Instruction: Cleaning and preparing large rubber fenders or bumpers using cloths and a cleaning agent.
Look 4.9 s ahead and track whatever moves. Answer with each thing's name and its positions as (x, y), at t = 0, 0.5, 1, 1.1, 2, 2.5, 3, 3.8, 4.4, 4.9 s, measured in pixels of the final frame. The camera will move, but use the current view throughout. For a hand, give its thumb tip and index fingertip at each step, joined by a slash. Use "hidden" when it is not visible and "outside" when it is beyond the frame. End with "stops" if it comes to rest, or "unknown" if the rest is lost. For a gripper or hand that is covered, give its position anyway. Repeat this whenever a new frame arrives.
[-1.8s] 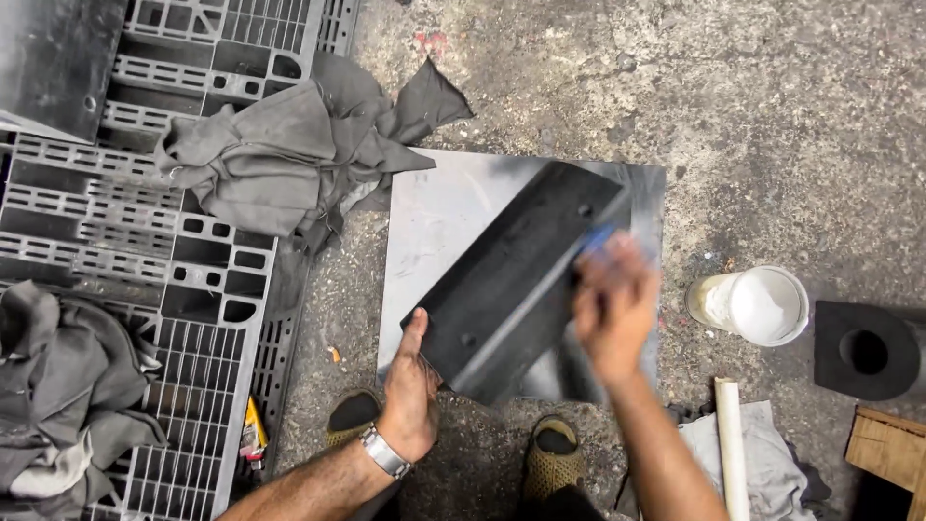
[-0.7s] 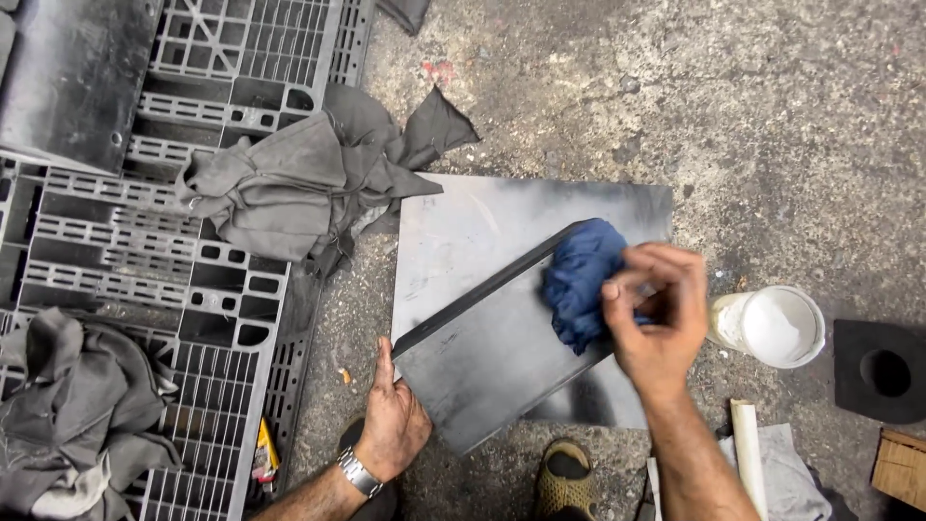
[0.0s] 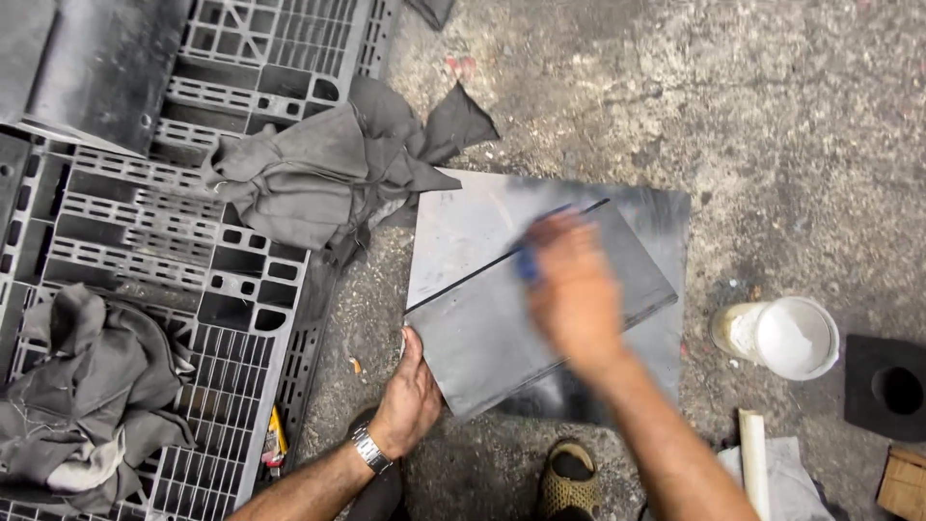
black D-shaped rubber fender: (535, 311) (548, 310) (537, 299) (525, 299) (482, 309) (549, 334) (543, 355) (575, 338) (557, 371) (561, 347)
blue cloth: (532, 258) (608, 294) (614, 276) (602, 253) (500, 384) (619, 431) (587, 416) (436, 358) (489, 293) (455, 425)
left hand: (402, 329)/(435, 325) (427, 337)/(437, 334) (414, 301)/(430, 330) (411, 305)/(436, 318) (448, 338)/(394, 336) (581, 460)/(539, 374) (562, 465)/(517, 391) (526, 450)/(480, 298) (526, 461)/(466, 297) (516, 456)/(459, 291)
right hand: (525, 294)/(518, 256) (580, 327)/(582, 298) (600, 281)/(608, 258) (589, 269)/(594, 249) (470, 404)/(486, 396) (617, 432)/(662, 378) (589, 420)/(620, 376) (481, 375)/(478, 335) (512, 302)/(521, 273) (507, 419)/(491, 389)

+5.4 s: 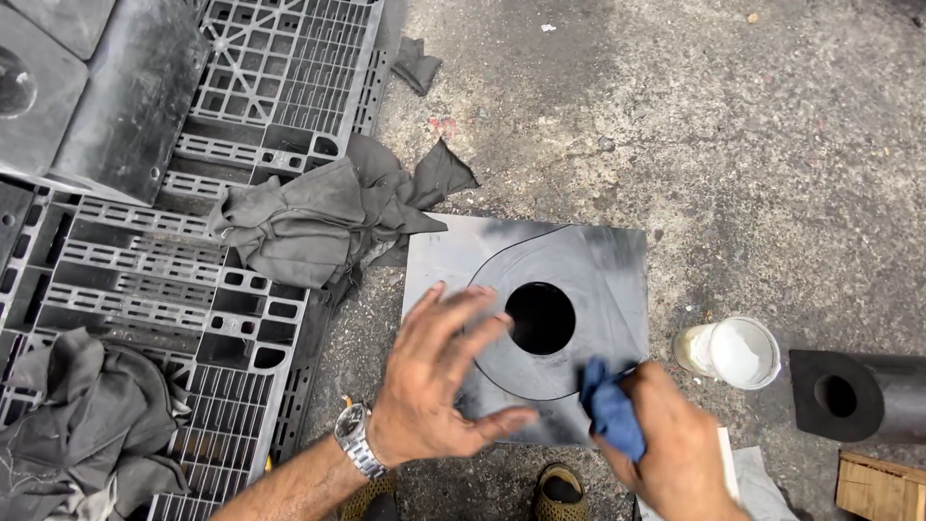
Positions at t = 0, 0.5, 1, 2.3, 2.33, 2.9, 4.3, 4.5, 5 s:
black D-shaped rubber fender: (550, 316) (461, 307) (538, 341) (531, 345) (529, 334) (522, 336) (538, 348) (542, 327) (554, 314)
blue cloth: (611, 408) (551, 386) (659, 453) (501, 265) (482, 277) (494, 280) (481, 325) (494, 402) (474, 412)
left hand: (531, 422)/(490, 310) (507, 372)/(466, 327) (439, 272)/(438, 277) (518, 420)/(485, 257) (511, 414)/(483, 257) (516, 430)/(475, 261) (520, 427)/(474, 277) (523, 431)/(481, 269) (521, 408)/(488, 285)
right hand: (598, 423)/(621, 383) (564, 357)/(546, 347) (663, 472)/(637, 446) (508, 267)/(532, 248) (493, 275)/(518, 257) (482, 302)/(494, 269) (451, 292)/(473, 257) (508, 416)/(511, 371) (446, 351)/(441, 322)

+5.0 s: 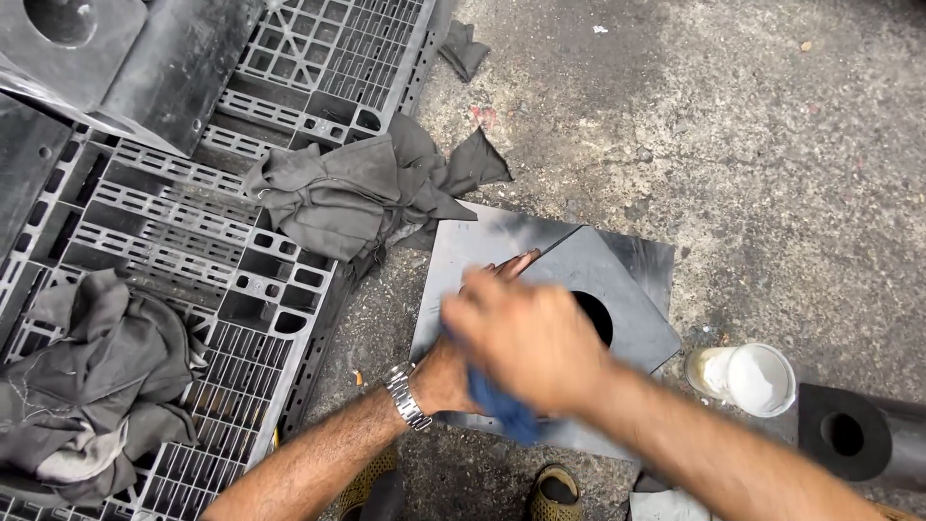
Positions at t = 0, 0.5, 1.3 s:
black D-shaped rubber fender: (590, 311) (583, 315) (606, 297)
blue cloth: (502, 398) (628, 372) (618, 353)
left hand: (545, 400)/(528, 274) (549, 412)/(522, 257) (571, 396)/(585, 302)
right hand: (479, 335)/(478, 305) (624, 378)/(640, 345) (641, 351)/(638, 349)

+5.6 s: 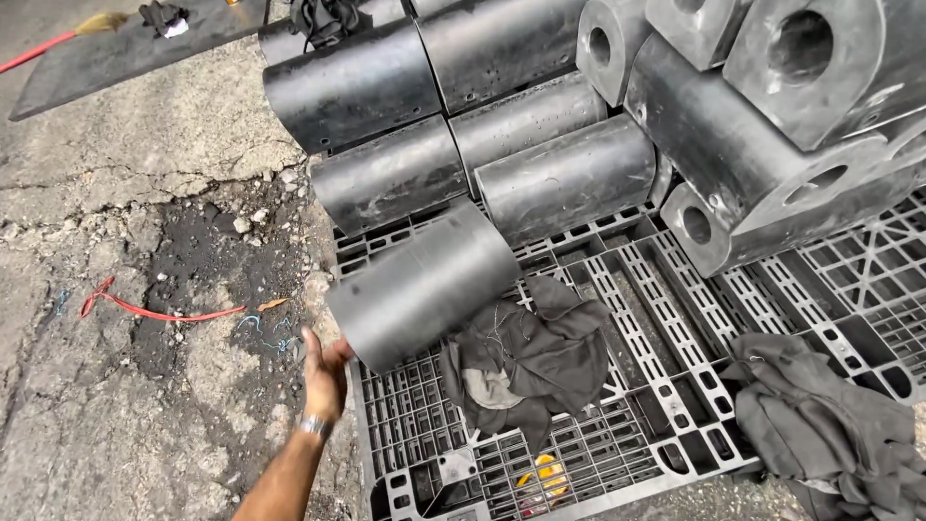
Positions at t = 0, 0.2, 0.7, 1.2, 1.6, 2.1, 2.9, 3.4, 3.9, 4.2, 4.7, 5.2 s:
black D-shaped rubber fender: (422, 287) (465, 363) (520, 492) outside outside outside outside outside outside outside outside outside
dark gray rag bundle with light patch: (527, 362) (527, 362) (527, 362) (527, 362) (527, 362) (552, 339) outside outside outside outside outside outside
left hand: (299, 333)/(355, 327) (326, 381)/(393, 397) (394, 493)/(413, 485) unknown

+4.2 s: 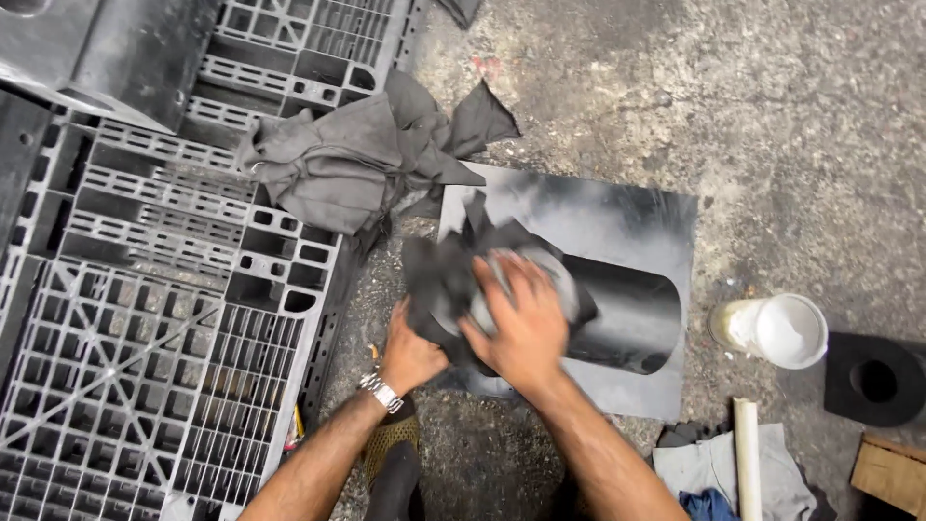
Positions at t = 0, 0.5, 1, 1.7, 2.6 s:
black D-shaped rubber fender: (567, 310) (555, 304) (553, 284) (546, 274) (542, 298)
dark gray rag bundle with light patch: (485, 287) (457, 318) (512, 369) (434, 406) (613, 214)
left hand: (466, 346)/(440, 312) (429, 344)/(428, 330) (465, 344)/(447, 327) (465, 342)/(446, 326) (458, 314)/(442, 312)
right hand: (477, 311)/(495, 260) (438, 366)/(477, 332) (510, 369)/(507, 379) (454, 387)/(448, 390) (621, 219)/(657, 202)

